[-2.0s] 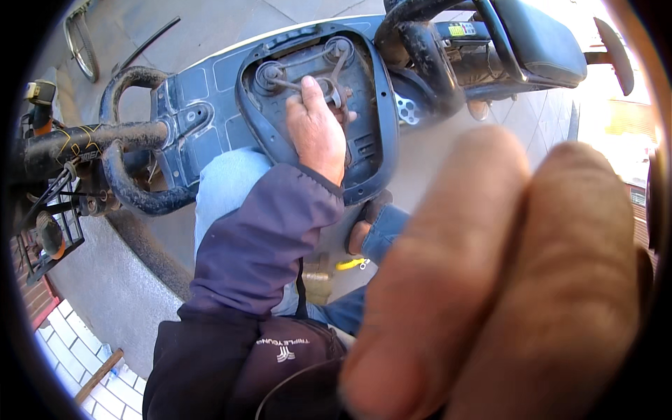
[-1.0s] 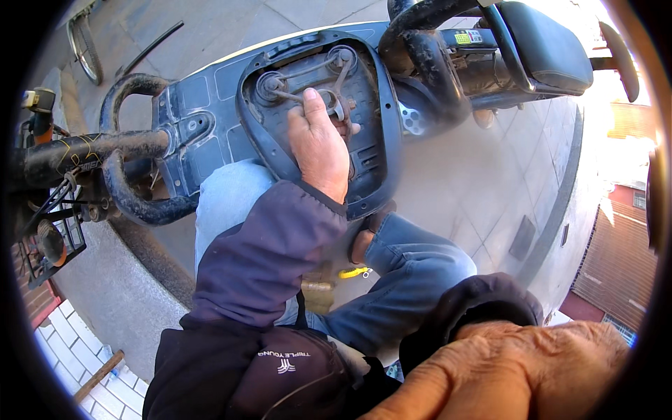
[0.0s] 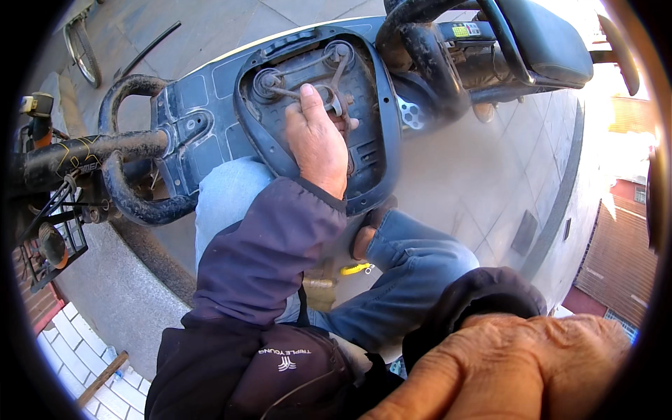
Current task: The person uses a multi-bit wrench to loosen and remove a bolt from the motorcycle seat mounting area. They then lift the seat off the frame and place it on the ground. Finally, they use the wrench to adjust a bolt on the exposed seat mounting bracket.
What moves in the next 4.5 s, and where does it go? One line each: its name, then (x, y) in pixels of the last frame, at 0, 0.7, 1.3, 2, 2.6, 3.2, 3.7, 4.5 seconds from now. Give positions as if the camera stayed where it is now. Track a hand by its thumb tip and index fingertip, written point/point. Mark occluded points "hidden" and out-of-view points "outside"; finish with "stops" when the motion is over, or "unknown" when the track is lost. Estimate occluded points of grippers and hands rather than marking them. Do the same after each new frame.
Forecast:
left hand: (300, 90)/(330, 95) (299, 74)/(335, 88) (307, 73)/(329, 91) (317, 74)/(327, 97) stops
right hand: outside (392, 108)/(388, 90) (357, 101)/(351, 85) (362, 97)/(356, 85) stops

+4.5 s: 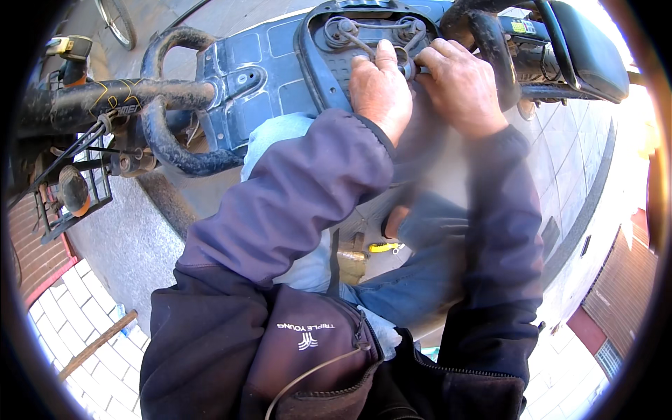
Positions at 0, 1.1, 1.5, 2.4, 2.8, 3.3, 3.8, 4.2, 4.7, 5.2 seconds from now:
small metal nut: (421, 69) (420, 69) (422, 70) (422, 70) (423, 69) (423, 71) (424, 71) (422, 70) (453, 74) (420, 69)
right hand: (425, 74)/(419, 58) (426, 72)/(420, 58) (425, 72)/(419, 57) (425, 75)/(422, 60) (424, 73)/(422, 60) (425, 75)/(420, 59) (424, 75)/(421, 60) (424, 76)/(418, 55) (451, 77)/(449, 64) (430, 76)/(433, 75)

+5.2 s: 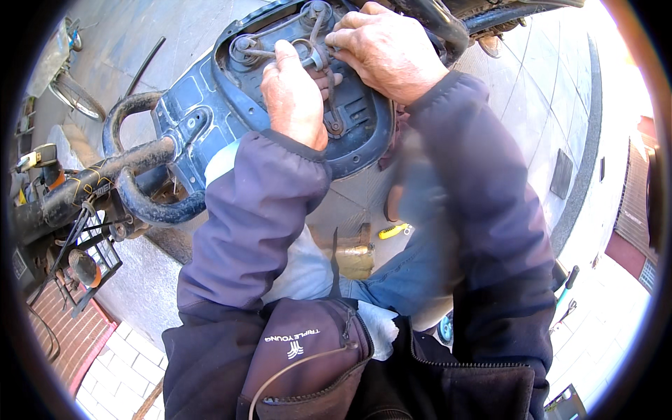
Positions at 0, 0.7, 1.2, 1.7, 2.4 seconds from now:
flat metal multi-hole wrench: hidden hidden hidden (391, 53) (398, 76)
right hand: (346, 51)/(351, 49) (351, 64)/(345, 51) (390, 64)/(391, 58) (398, 55)/(396, 40) (395, 64)/(399, 58)

